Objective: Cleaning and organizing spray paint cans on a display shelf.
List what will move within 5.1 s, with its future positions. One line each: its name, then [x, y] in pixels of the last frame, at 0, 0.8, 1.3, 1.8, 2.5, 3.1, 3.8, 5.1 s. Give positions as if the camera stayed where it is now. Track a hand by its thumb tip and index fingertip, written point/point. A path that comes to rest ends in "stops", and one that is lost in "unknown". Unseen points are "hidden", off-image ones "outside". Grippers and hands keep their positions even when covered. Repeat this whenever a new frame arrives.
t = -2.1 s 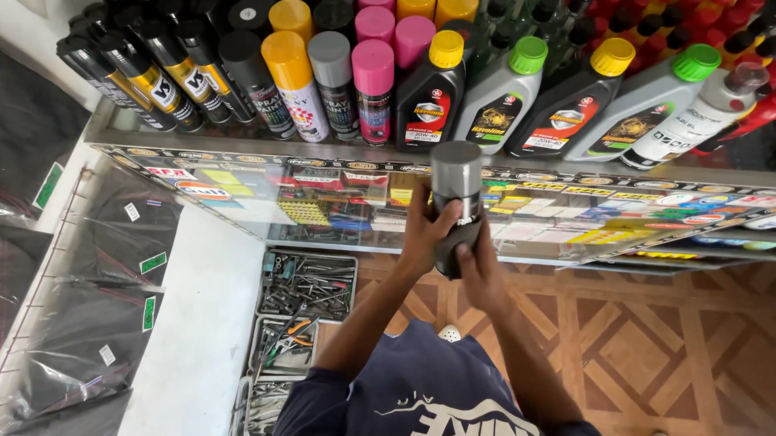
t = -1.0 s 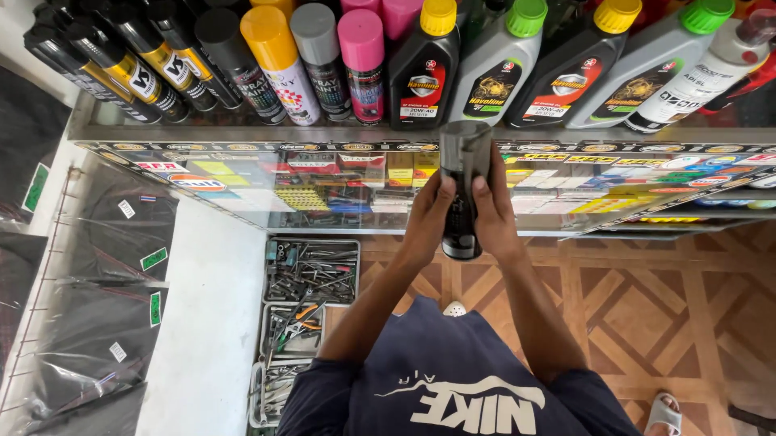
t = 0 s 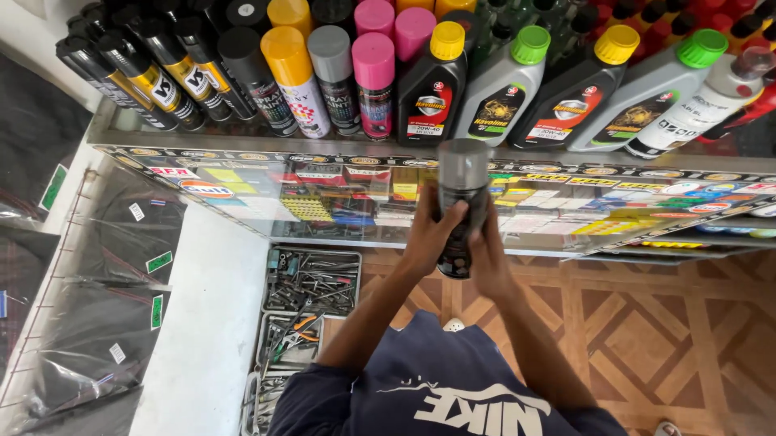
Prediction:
gray-capped spray paint can: [460, 206] [457, 195] [461, 192] [468, 193] [451, 175] [459, 182] [475, 189] [440, 183]
dark wiping cloth: [480, 216] [483, 181] [490, 175] [489, 166] [463, 231] [472, 228] [507, 165] [457, 244]
left hand: [464, 204]/[452, 187] [458, 195]/[450, 172] [472, 203]/[456, 177] [458, 194]/[447, 169] [462, 190]/[441, 153] [471, 195]/[448, 166] [474, 208]/[467, 190] [471, 201]/[441, 161]
right hand: [470, 231]/[485, 192] [467, 198]/[483, 154] [484, 196]/[478, 171] [479, 188]/[502, 146] [456, 244]/[480, 197] [469, 235]/[490, 193] [493, 186]/[504, 153] [464, 225]/[455, 217]

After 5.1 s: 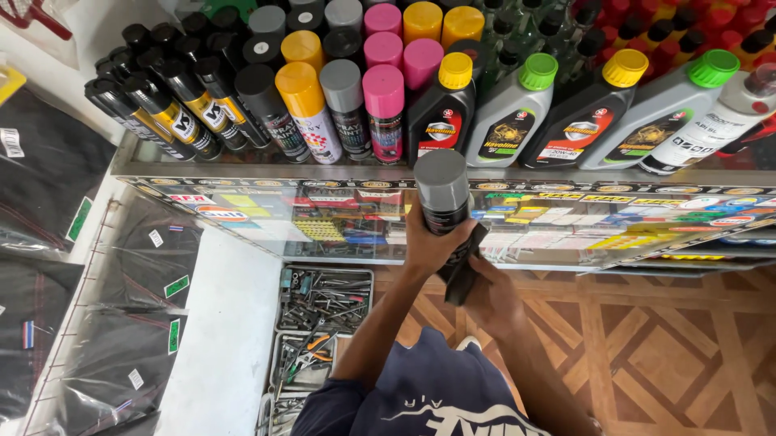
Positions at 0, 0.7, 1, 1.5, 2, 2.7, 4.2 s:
gray-capped spray paint can: [446, 208] [450, 186] [450, 193] [445, 195] [467, 216] [451, 234] [480, 239]
dark wiping cloth: [464, 269] [488, 249] [482, 254] [479, 264] [526, 234] [495, 221] [527, 203]
left hand: [477, 226]/[447, 187] [485, 196]/[451, 167] [494, 205]/[451, 168] [487, 208]/[450, 174] [491, 238]/[468, 203] [467, 257]/[441, 231] [494, 271]/[480, 223]
right hand: [470, 249]/[462, 241] [463, 289]/[477, 254] [468, 280]/[468, 265] [493, 296]/[472, 250] [533, 257]/[525, 251] [434, 243]/[454, 251] [503, 253]/[486, 166]

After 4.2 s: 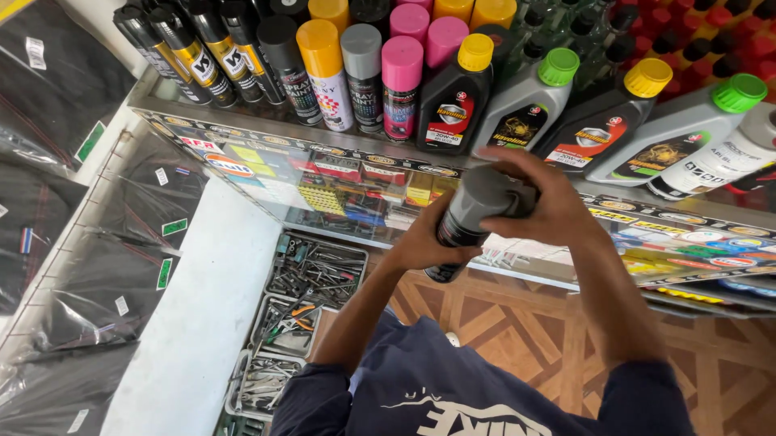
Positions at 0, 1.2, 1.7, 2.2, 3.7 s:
gray-capped spray paint can: [467, 222] outside outside outside outside
dark wiping cloth: [519, 191] hidden hidden outside outside
left hand: [477, 258]/[472, 208] outside outside outside outside

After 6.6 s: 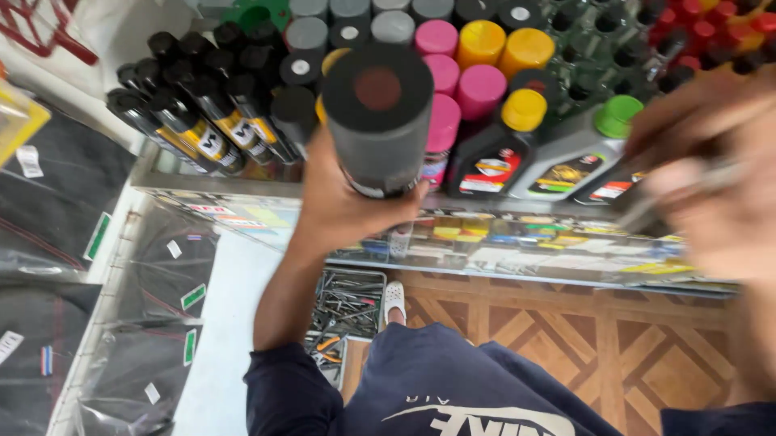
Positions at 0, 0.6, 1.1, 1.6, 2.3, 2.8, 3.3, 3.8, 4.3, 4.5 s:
black spray paint can with brown dot on cap: [377, 127] [481, 272] [490, 268] [463, 252] [480, 259] [476, 265] [483, 264] [500, 266] [510, 273] [471, 252]
dark wiping cloth: [649, 206] [540, 341] [513, 261] [485, 264] [500, 267] [496, 261] [502, 263] [522, 258] [534, 255] [495, 310]
left hand: [421, 192]/[395, 118] [514, 293]/[485, 251] [494, 255]/[479, 228] [472, 250]/[452, 218] [474, 252]/[478, 226] [468, 250]/[458, 226] [471, 258]/[468, 234] [490, 260]/[484, 236] [505, 266]/[496, 238] [501, 264]/[463, 224]
right hand: [618, 208]/[634, 183] [566, 316]/[550, 323] [512, 290]/[523, 228] [478, 282]/[493, 232] [480, 287]/[509, 235] [475, 281]/[507, 224] [485, 287]/[515, 230] [511, 281]/[533, 223] [517, 273]/[546, 213] [487, 319]/[508, 257]

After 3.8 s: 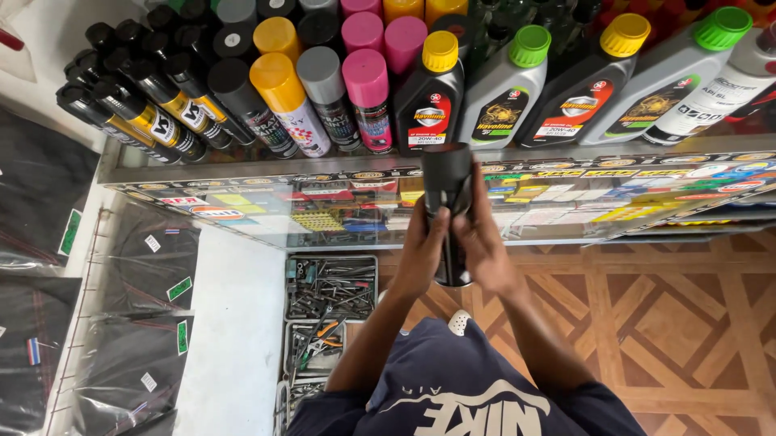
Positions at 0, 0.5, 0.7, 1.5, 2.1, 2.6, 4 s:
black spray paint can with brown dot on cap: [450, 213] [458, 217] [426, 206] [458, 220] [408, 190] [406, 188] [397, 186]
dark wiping cloth: [464, 200] [473, 194] [445, 251] [479, 180] [439, 275] [431, 268] [432, 272]
left hand: [442, 210]/[439, 192] [452, 211]/[449, 192] [451, 211]/[419, 184] [472, 214]/[466, 204] [442, 205]/[406, 176] [438, 193]/[399, 173] [431, 189]/[390, 164]
right hand: [457, 222]/[471, 166] [459, 212]/[480, 154] [438, 260]/[452, 200] [473, 202]/[473, 154] [463, 230]/[438, 225] [472, 265]/[434, 248] [441, 303]/[426, 267]

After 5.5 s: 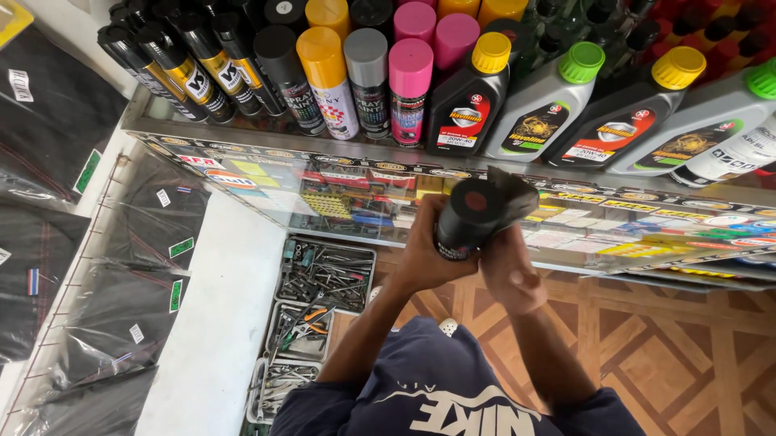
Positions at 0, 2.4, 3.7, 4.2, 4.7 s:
black spray paint can with brown dot on cap: [466, 222] [472, 217] outside outside outside
dark wiping cloth: [514, 194] [528, 230] hidden hidden outside
left hand: [482, 255]/[454, 214] [492, 251]/[458, 215] outside outside outside
right hand: [506, 272]/[491, 193] [505, 273]/[521, 230] unknown

